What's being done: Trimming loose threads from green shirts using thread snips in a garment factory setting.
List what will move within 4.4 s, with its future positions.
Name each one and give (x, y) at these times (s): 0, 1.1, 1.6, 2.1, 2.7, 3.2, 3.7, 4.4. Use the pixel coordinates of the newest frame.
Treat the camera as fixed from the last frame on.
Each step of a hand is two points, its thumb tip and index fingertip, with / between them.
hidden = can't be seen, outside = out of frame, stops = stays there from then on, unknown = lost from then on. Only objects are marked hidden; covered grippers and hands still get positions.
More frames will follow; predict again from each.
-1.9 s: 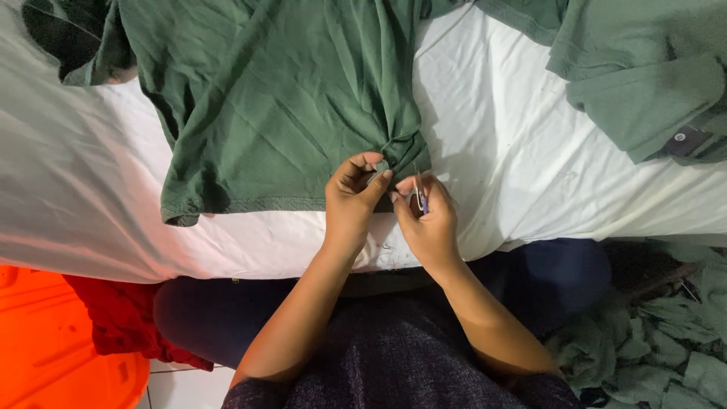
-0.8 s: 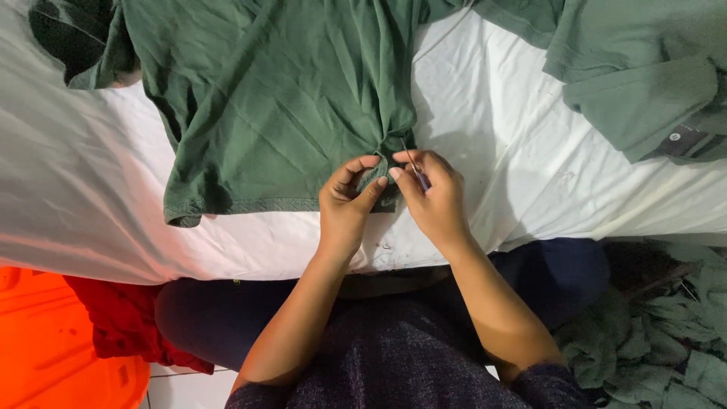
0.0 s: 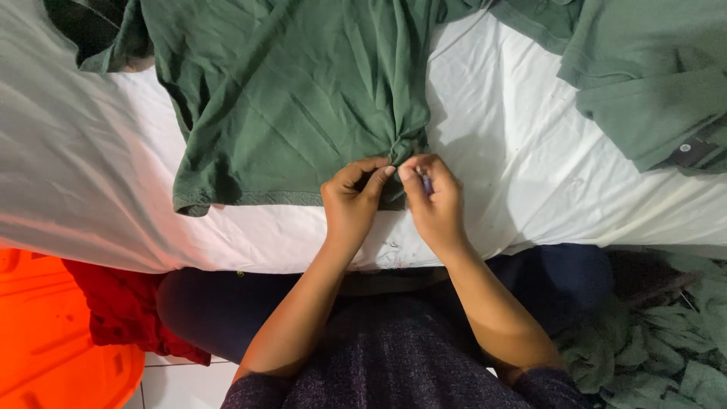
thread snips with purple handle: (425, 180) (395, 200) (388, 191) (391, 197) (391, 196) (459, 185) (440, 183) (447, 202)
left hand: (390, 168)/(388, 165) (373, 167)/(378, 173) (367, 170)/(375, 177) (370, 172)/(377, 181) (366, 173)/(372, 183) (366, 221)/(358, 247) (392, 192)/(374, 168) (397, 210)/(371, 170)
right hand: (408, 169)/(403, 175) (397, 188)/(391, 206) (391, 182)/(385, 200) (396, 182)/(380, 198) (393, 185)/(381, 204) (438, 190)/(433, 179) (417, 185)/(423, 176) (422, 199)/(423, 191)

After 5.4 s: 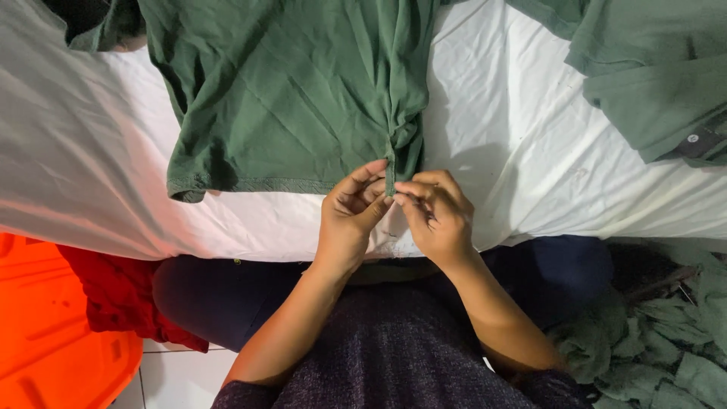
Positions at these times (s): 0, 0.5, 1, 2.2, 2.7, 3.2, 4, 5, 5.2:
thread snips with purple handle: (429, 209) (419, 208) (417, 206) (438, 205) (410, 205) (422, 202) (428, 192) (435, 193) (436, 194)
left hand: (394, 199)/(383, 163) (395, 202)/(384, 163) (390, 202)/(377, 163) (382, 197)/(379, 172) (381, 197)/(377, 173) (381, 197)/(375, 173) (372, 187)/(371, 170) (383, 185)/(386, 184) (379, 184)/(383, 188)
right hand: (402, 188)/(402, 183) (398, 191)/(403, 185) (399, 190)/(401, 191) (412, 195)/(410, 215) (392, 182)/(391, 187) (396, 184)/(396, 181) (410, 185)/(414, 184) stops

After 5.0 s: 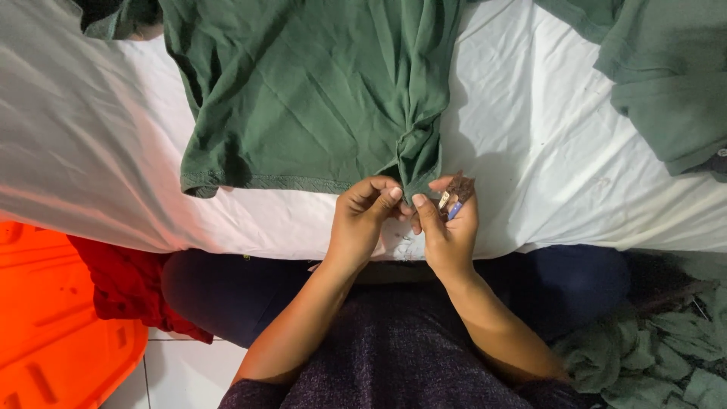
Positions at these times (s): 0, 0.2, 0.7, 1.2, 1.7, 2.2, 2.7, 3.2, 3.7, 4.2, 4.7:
thread snips with purple handle: (452, 199) (453, 199) (446, 219) (413, 227) (408, 214) (401, 205) (401, 204) (445, 215) (438, 202) (431, 200) (412, 233)
left hand: (399, 187)/(402, 187) (394, 186)/(398, 190) (395, 189)/(398, 197) (399, 191)/(401, 198) (391, 190)/(395, 198) (388, 190)/(395, 199) (382, 192)/(389, 202) (377, 201)/(386, 219) (394, 191)/(381, 179) (411, 196)/(410, 190) (384, 184)/(385, 184)
right hand: (420, 192)/(431, 184) (422, 193)/(433, 185) (458, 215)/(429, 208) (422, 218)/(404, 239) (412, 209)/(408, 233) (407, 208)/(397, 225) (408, 205)/(392, 220) (421, 206)/(423, 196) (420, 188)/(421, 197) (415, 185)/(415, 194) (419, 222)/(391, 223)

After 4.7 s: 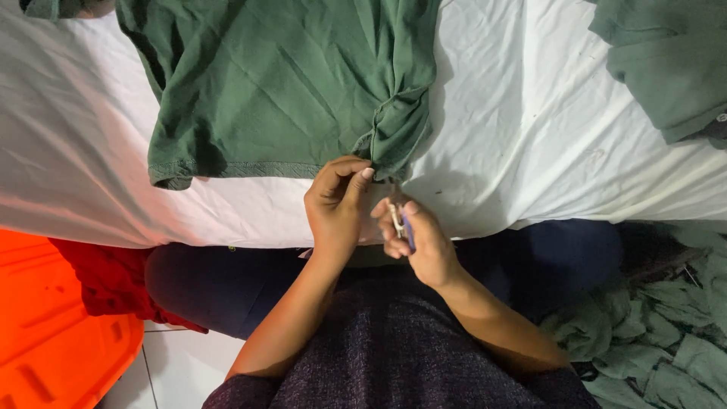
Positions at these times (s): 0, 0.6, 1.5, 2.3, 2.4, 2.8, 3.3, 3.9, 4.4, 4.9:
green shirt: (279, 72) (279, 68) (280, 53) (281, 55) (281, 56) (280, 59) (274, 58) (279, 57) (283, 64) (286, 64)
thread snips with purple handle: (400, 217) (386, 204) (380, 193) (458, 159) (456, 139) (476, 160) (435, 188) (453, 189) (466, 174) (467, 170)
left hand: (367, 168)/(368, 167) (367, 170)/(366, 172) (366, 177)/(369, 183) (397, 240)/(384, 255) (393, 220)/(382, 223) (377, 152)/(375, 138) (364, 154)/(361, 130) (403, 180)/(379, 140) (408, 189)/(401, 186) (406, 191)/(414, 197)
right hand: (407, 205)/(377, 208) (394, 191)/(380, 216) (386, 184)/(372, 205) (430, 155)/(437, 155) (423, 139)/(446, 134) (439, 165)/(447, 144) (403, 188)/(414, 160) (421, 191)/(432, 163) (435, 170)/(427, 174) (434, 170)/(437, 163)

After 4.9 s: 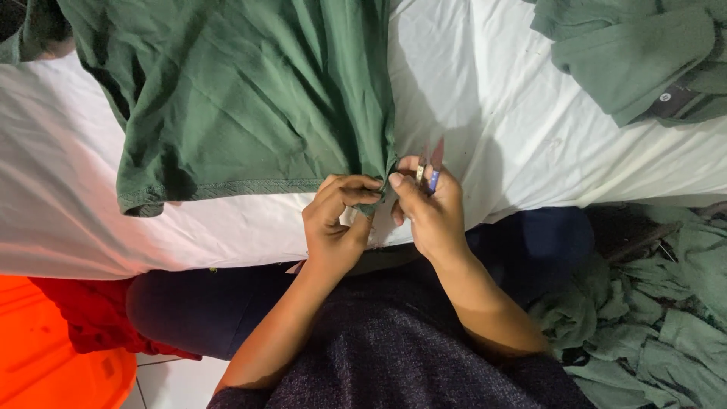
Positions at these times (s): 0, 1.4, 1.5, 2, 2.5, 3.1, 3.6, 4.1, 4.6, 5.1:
thread snips with purple handle: (429, 169) (405, 190) (406, 188) (391, 179) (377, 177) (380, 183) (366, 216) (358, 202) (350, 195) (347, 191)
left hand: (371, 195)/(377, 200) (371, 185)/(374, 166) (372, 180)/(373, 169) (347, 168)/(351, 162) (345, 178)/(348, 165) (343, 174)/(347, 178) (334, 176)/(339, 181) (332, 179)/(337, 184) stops
right hand: (397, 173)/(401, 166) (387, 175)/(384, 176) (388, 170)/(384, 175) (359, 175)/(373, 165) (356, 174)/(358, 168) (359, 183)/(357, 171) (374, 215)/(350, 219) (364, 199)/(352, 217) (356, 193)/(350, 210) (354, 192)/(347, 211)

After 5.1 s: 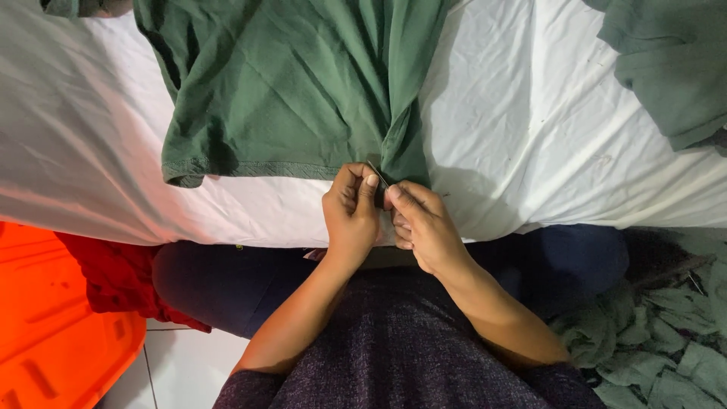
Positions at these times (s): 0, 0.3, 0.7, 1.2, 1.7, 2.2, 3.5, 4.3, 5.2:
green shirt: (290, 70) (289, 70) (290, 70) (291, 69) (294, 65) (313, 68) (309, 65) (309, 75) (304, 69)
thread snips with purple handle: (385, 184) (385, 184) (394, 195) (399, 198) (451, 165) (539, 147) (502, 226) (435, 181) (465, 173)
left hand: (368, 173)/(374, 180) (368, 175)/(375, 182) (367, 175)/(374, 182) (364, 176)/(372, 185) (437, 238)/(432, 246) (389, 196)/(383, 177) (366, 152)/(368, 154) (247, 184)/(218, 168) (244, 171)/(219, 154)
right hand: (393, 185)/(382, 204) (393, 187)/(381, 205) (398, 187)/(382, 204) (405, 187)/(387, 205) (429, 168)/(439, 171) (506, 146)/(518, 143) (475, 216)/(481, 234) (414, 182)/(427, 156) (450, 155)/(447, 149)

